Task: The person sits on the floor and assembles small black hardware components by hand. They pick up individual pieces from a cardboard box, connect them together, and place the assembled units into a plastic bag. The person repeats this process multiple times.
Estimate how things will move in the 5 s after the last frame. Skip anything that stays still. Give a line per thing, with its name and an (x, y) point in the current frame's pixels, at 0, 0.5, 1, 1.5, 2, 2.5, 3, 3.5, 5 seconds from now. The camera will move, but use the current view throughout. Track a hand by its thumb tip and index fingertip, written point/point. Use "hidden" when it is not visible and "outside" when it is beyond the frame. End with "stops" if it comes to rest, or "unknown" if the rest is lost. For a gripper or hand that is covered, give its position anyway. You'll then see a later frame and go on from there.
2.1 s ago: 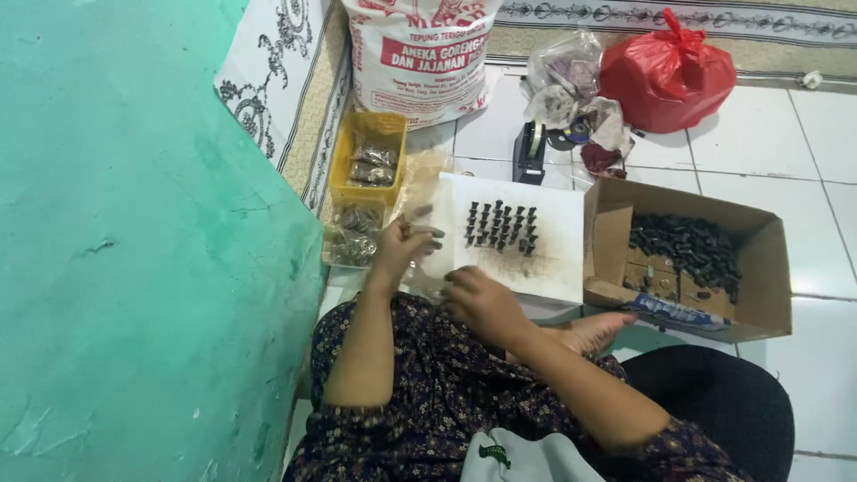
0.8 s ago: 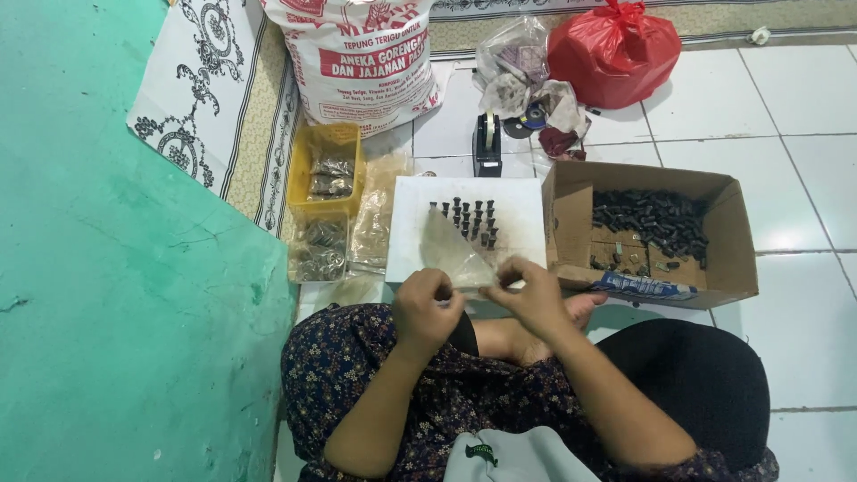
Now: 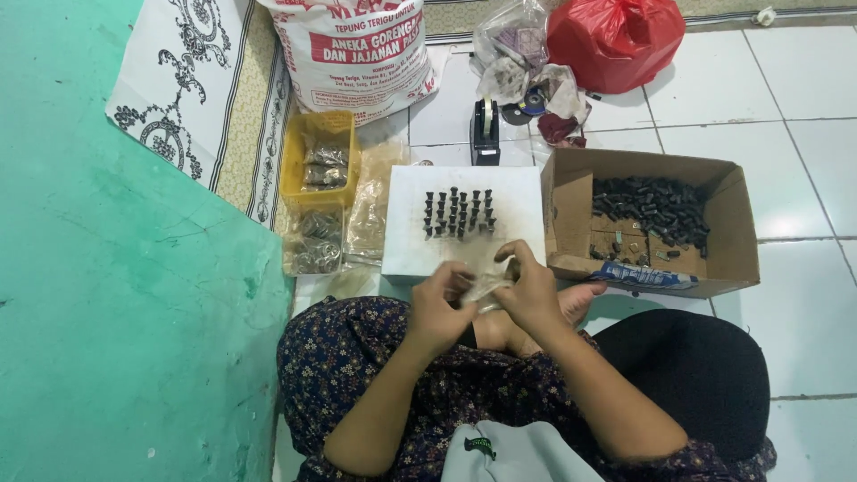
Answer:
clear plastic bag: (479, 269) (434, 260) (354, 204) (408, 206) (408, 208) (416, 223) (396, 210) (413, 214) (390, 215)
first bunch of small black parts: (489, 212) (489, 212) (489, 212) (483, 217) (492, 223) (421, 207) hidden hidden hidden
second bunch of small black parts: (474, 210) (474, 210) (474, 210) (474, 210) (474, 210) (474, 210) (474, 210) (480, 211) (396, 204)
left hand: (473, 305)/(472, 279) (431, 268)/(434, 274) (341, 214)/(335, 195) (403, 225)/(399, 205) (407, 226)/(396, 202) (424, 234)/(414, 210) (399, 227)/(380, 198) (416, 234)/(401, 201) (399, 226)/(381, 204)
right hand: (499, 290)/(499, 259) (458, 255)/(452, 193) (483, 212)/(486, 186) (477, 235)/(482, 215) (494, 226)/(490, 218) (429, 221)/(424, 210) (439, 180)/(431, 161) (485, 225)/(475, 190) (409, 215)/(390, 199)

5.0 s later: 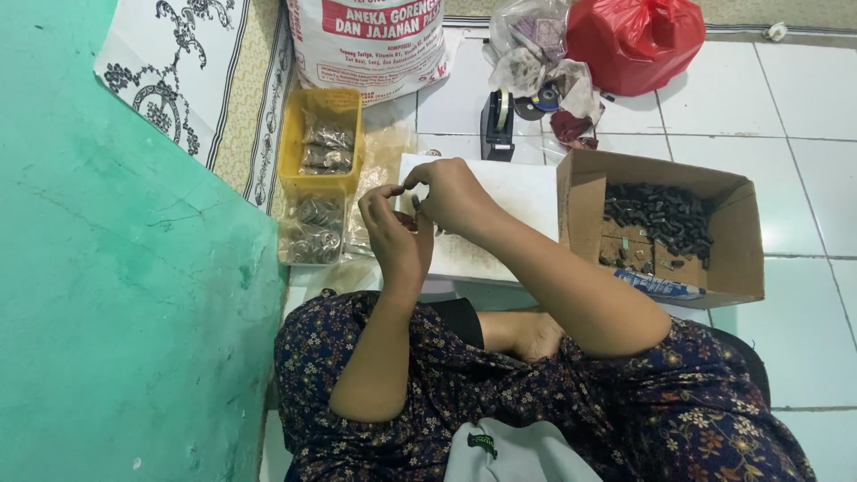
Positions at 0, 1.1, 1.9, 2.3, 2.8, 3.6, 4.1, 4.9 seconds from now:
clear plastic bag: (406, 208) (394, 190) (425, 224) (429, 214) (423, 214) (426, 214) (427, 220) (419, 207)
third bunch of small black parts: hidden (479, 216) (447, 207) (442, 205) hidden hidden hidden hidden
fourth bunch of small black parts: (466, 208) (466, 208) hidden hidden (466, 218) (488, 200) (433, 200) hidden
left hand: (414, 220)/(398, 195) (392, 204)/(366, 175) (432, 230)/(413, 213) (432, 226)/(413, 204) (421, 228)/(403, 209) (423, 226)/(406, 207) (428, 223)/(411, 204) (413, 219)/(396, 201)
right hand: (426, 209)/(407, 191) (478, 226)/(480, 208) (431, 223)/(431, 205) (440, 215)/(431, 201) (467, 238)/(464, 204) (479, 208)/(479, 193) (435, 212)/(426, 194) (434, 245)/(432, 180)

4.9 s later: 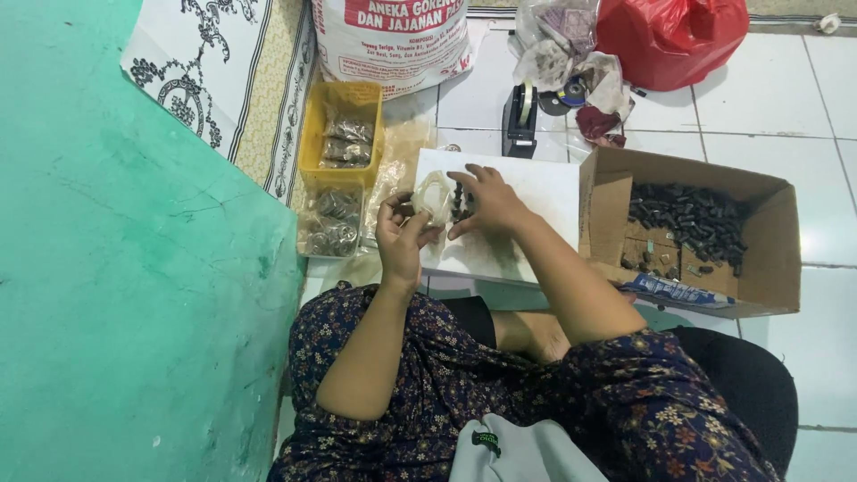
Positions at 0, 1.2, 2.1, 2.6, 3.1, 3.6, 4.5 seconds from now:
clear plastic bag: (433, 201) (433, 203) (431, 220) (439, 204) (434, 210) (436, 213) (459, 221)
fifth bunch of small black parts: (462, 201) (488, 183) (438, 191) hidden hidden hidden hidden
sixth bunch of small black parts: (457, 214) (457, 214) (457, 214) (457, 214) (468, 209) (497, 208) (528, 229)
left hand: (426, 212)/(410, 194) (429, 208)/(414, 195) (423, 187)/(417, 180) (430, 197)/(419, 167) (411, 192)/(405, 173) (419, 196)/(412, 177) (446, 209)/(445, 200)
right hand: (448, 240)/(449, 174) (476, 181)/(483, 168) (437, 202)/(429, 181) (488, 196)/(489, 173) (466, 216)/(460, 209) (502, 195)/(502, 186) (508, 237)/(516, 226)

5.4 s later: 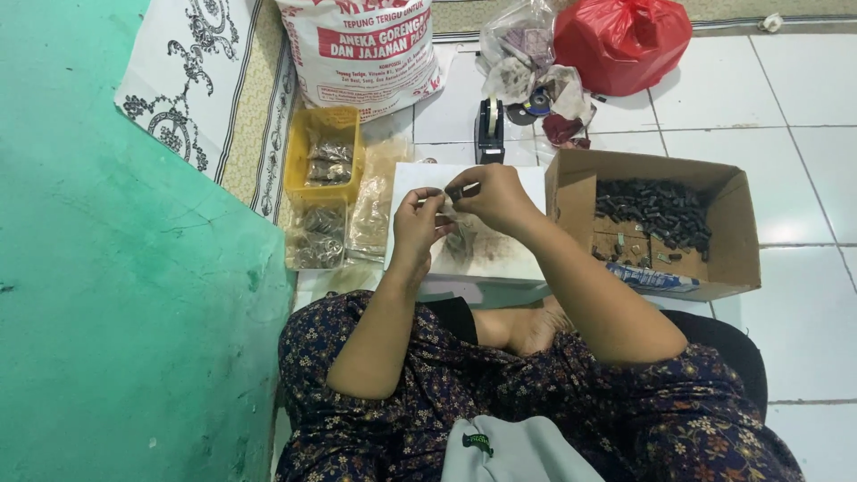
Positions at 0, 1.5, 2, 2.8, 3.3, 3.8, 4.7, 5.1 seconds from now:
clear plastic bag: (454, 230) (486, 223) (491, 231) (486, 229) (486, 218) (479, 213) (477, 228) (478, 224)
left hand: (444, 196)/(441, 194) (492, 268)/(470, 213) (495, 263)/(476, 253) (482, 210)/(477, 200) (470, 201)/(470, 204) (477, 178)/(462, 168) (471, 187)/(474, 179) (473, 188)/(478, 180)
right hand: (458, 208)/(452, 189) (502, 208)/(501, 184) (505, 197)/(512, 182) (472, 180)/(483, 177) (499, 171)/(516, 165) (494, 163)/(497, 162) (503, 184)/(496, 176) (491, 190)/(494, 180)

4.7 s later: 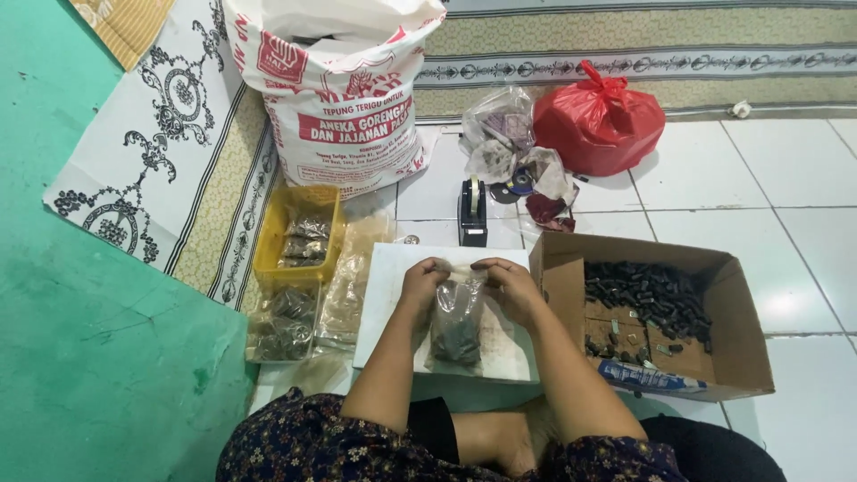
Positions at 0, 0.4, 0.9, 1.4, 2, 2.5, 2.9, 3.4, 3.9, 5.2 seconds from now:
left hand: (451, 273)/(454, 264) (453, 276)/(457, 267) (462, 281)/(451, 261) (443, 287)/(449, 285) (444, 293)/(442, 284) (478, 318)/(463, 286) (479, 322)/(464, 287) (478, 323)/(463, 288) (470, 342)/(449, 290) (479, 343)/(456, 290)
right hand: (482, 272)/(475, 263) (470, 279)/(473, 268) (470, 290)/(472, 273) (483, 274)/(476, 263) (467, 291)/(470, 269) (470, 293)/(467, 283) (471, 292)/(468, 286) (470, 291)/(469, 289) (449, 316)/(454, 289) (453, 316)/(455, 299)

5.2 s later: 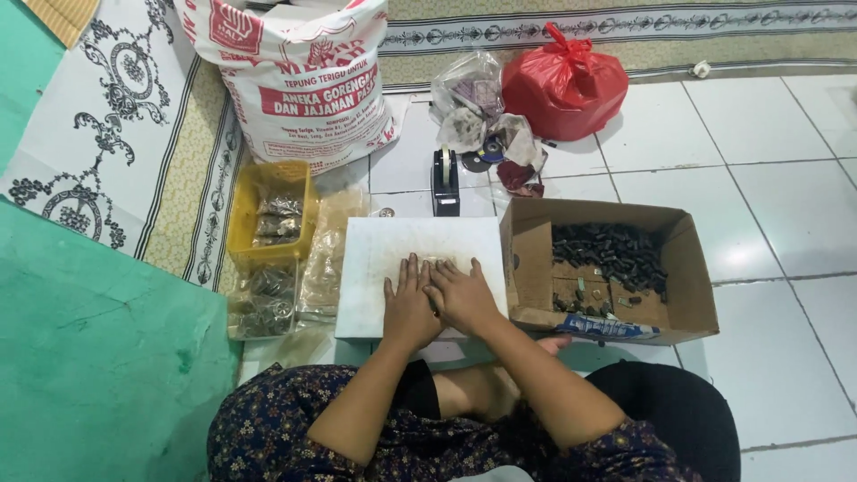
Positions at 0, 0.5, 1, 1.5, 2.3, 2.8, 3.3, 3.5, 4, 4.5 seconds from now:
left hand: (451, 313)/(427, 262) (422, 277)/(406, 253) (430, 273)/(421, 248) (419, 271)/(424, 268) (424, 273)/(421, 267) (425, 271)/(421, 266) (423, 273)/(422, 267) (422, 273)/(421, 264) (422, 270)/(422, 266) (428, 267)/(432, 250)
right hand: (426, 288)/(427, 271) (459, 194)/(460, 192) (452, 194)/(464, 195) (455, 196)/(469, 199) (454, 216)/(466, 214) (453, 220)/(463, 223) (429, 277)/(445, 283) (430, 279)/(442, 286) (423, 274)/(447, 257) (457, 283)/(465, 262)

